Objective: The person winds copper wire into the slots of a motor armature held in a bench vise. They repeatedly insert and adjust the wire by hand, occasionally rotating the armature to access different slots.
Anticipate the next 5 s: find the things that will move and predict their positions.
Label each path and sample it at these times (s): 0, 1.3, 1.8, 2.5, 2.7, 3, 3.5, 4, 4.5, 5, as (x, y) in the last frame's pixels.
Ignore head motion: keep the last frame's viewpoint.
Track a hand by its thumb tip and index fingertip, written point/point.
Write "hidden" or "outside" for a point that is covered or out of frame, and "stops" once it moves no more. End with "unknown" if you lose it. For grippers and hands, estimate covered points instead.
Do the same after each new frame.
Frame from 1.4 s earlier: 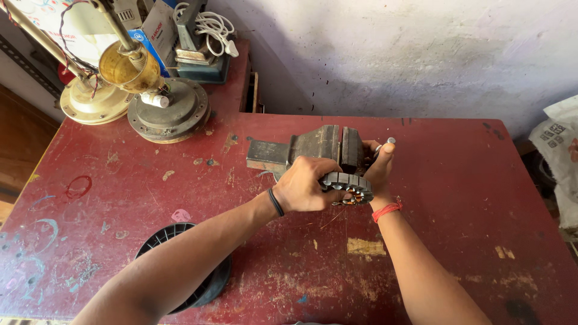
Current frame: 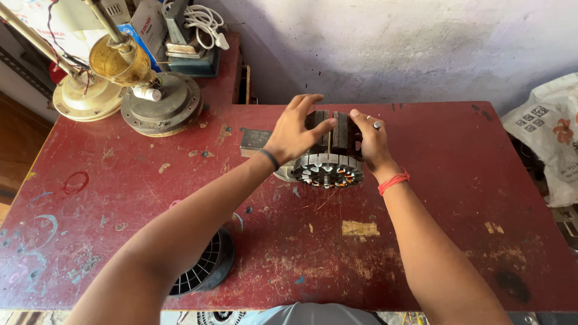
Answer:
left hand: (333, 121)/(319, 97) (340, 123)/(328, 117) (337, 119)/(324, 122) (332, 115)/(323, 121) (333, 115)/(325, 118) (332, 115)/(324, 117) (314, 125)/(313, 106) (291, 180)/(304, 146) (346, 191)/(350, 183) (259, 222)/(268, 156)
right hand: (356, 112)/(345, 124) (359, 102)/(349, 116) (337, 103)/(347, 104) (337, 107)/(338, 102) (342, 97)/(345, 99) (338, 86)/(353, 100) (408, 124)/(406, 127) (333, 200)/(329, 200) (354, 199)/(347, 203) (354, 207)/(361, 205)

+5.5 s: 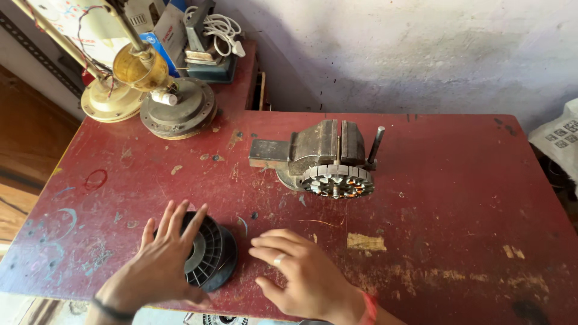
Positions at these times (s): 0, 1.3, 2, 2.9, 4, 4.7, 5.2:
round slotted motor armature: (337, 181) (337, 181) (337, 181) (344, 183) (349, 184) (344, 184) (340, 182)
black spool of copper wire: (199, 253) (148, 200) (222, 255) (215, 261) stops
thin copper wire: hidden hidden (370, 200) hidden (364, 205) (368, 165) (364, 182)
left hand: (209, 309)/(207, 203) (108, 236)/(129, 158) (234, 301)/(227, 204) (323, 172)/(359, 133) (348, 209)/(354, 200) (344, 198)/(362, 169) (336, 191)/(351, 168)
right hand: (262, 283)/(256, 254) (487, 249)/(465, 265) outside/(387, 293) (363, 193)/(382, 176) (371, 211)/(369, 203) (376, 161)/(378, 157) (371, 181)/(370, 176)

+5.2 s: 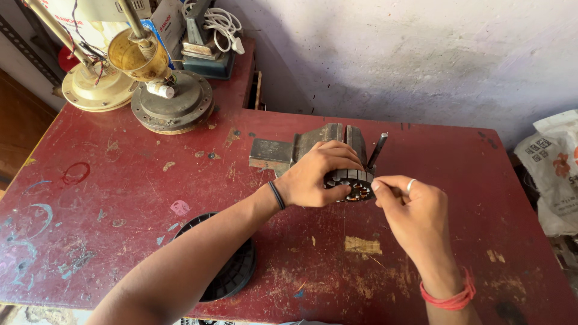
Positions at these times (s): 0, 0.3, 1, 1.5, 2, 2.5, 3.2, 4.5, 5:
thin copper wire: (371, 186) (360, 187) (345, 188) (344, 198) (344, 208) (348, 224) (342, 200) (367, 172) (367, 166)
left hand: (344, 193)/(359, 171) (332, 183)/(354, 167) (322, 181)/(349, 169) (321, 179)/(343, 169) (326, 183)/(347, 171) (343, 196)/(354, 174) (344, 195)/(351, 179) (347, 193)/(362, 176) (344, 199)/(367, 176)
right hand: (378, 185)/(377, 180) (366, 186)/(366, 182) (349, 189)/(350, 184) (347, 199)/(348, 196) (345, 216)/(344, 214) (351, 245)/(349, 246) (345, 203)/(349, 195) (374, 171)/(374, 168) (378, 168)/(372, 160)

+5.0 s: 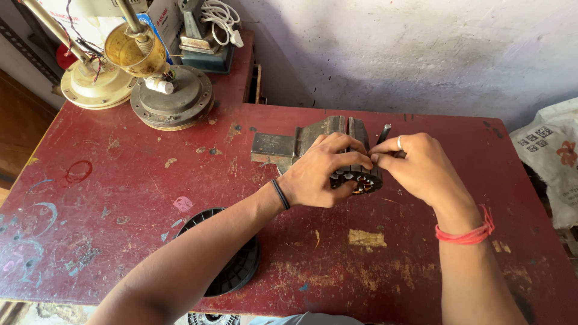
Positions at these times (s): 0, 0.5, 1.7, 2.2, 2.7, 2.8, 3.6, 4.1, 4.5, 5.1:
thin copper wire: (370, 157) (372, 160) (353, 184) (342, 196) (347, 195) (349, 196) (350, 204) (343, 218) (347, 219) (349, 209)
left hand: (347, 191)/(370, 167) (342, 185)/(365, 160) (329, 176)/(354, 162) (329, 175)/(351, 163) (347, 186)/(354, 166) (352, 188)/(354, 167) (356, 192)/(358, 169) (349, 188)/(358, 167) (337, 180)/(358, 165) (351, 184)/(357, 167)
right hand: (381, 159)/(375, 151) (377, 162)/(375, 153) (358, 185)/(355, 182) (342, 201)/(341, 200) (350, 199)/(348, 201) (351, 200)/(351, 202) (348, 212)/(347, 217) (339, 234)/(344, 241) (353, 251)/(349, 242) (344, 233)/(338, 230)

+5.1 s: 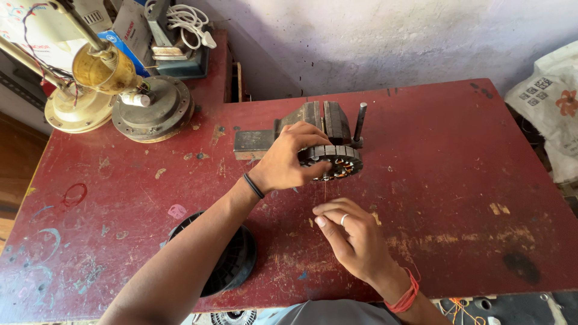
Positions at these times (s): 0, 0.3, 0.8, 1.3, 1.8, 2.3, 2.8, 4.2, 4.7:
thin copper wire: (325, 194) (327, 193) (334, 190) (345, 196) (342, 178) (355, 190) (340, 164) (334, 157) (333, 161)
left hand: (325, 168)/(329, 151) (331, 166)/(331, 149) (333, 164)/(330, 146) (325, 182)/(315, 179) (347, 192)/(352, 193) (370, 239)/(376, 234) (338, 157)/(340, 161) (333, 152)/(331, 168) (334, 159)/(334, 169)
right hand: (322, 219)/(318, 217) (325, 218)/(322, 219) (334, 215)/(329, 216) (353, 226)/(349, 227) (380, 203)/(371, 203) (347, 183)/(343, 170) (350, 165)/(351, 155) (341, 159)/(339, 130) (338, 161)/(332, 136)

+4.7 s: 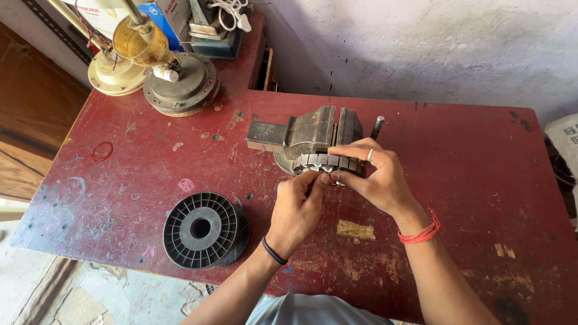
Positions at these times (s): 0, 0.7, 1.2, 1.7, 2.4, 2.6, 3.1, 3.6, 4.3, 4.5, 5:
thin copper wire: (327, 177) (326, 189) (324, 196) (328, 198) (335, 207) (335, 205) (335, 209) (332, 202) (331, 178) (327, 169) (326, 166)
left hand: (327, 175)/(327, 184) (324, 192)/(323, 198) (317, 213)/(326, 209) (315, 223)/(330, 218) (327, 267)/(343, 278) (325, 285)/(335, 301) (335, 301)/(342, 318) (343, 276)/(354, 282) (325, 174)/(328, 185) (322, 167)/(325, 162) (322, 154)/(312, 150)
right hand: (333, 177)/(332, 151) (334, 186)/(334, 160) (334, 184)/(337, 159) (333, 177)/(336, 162) (333, 178)/(336, 164) (334, 176)/(337, 162) (329, 195)/(329, 183) (331, 203)/(333, 190) (344, 191)/(344, 179) (344, 188)/(348, 178) (337, 188)/(351, 185)

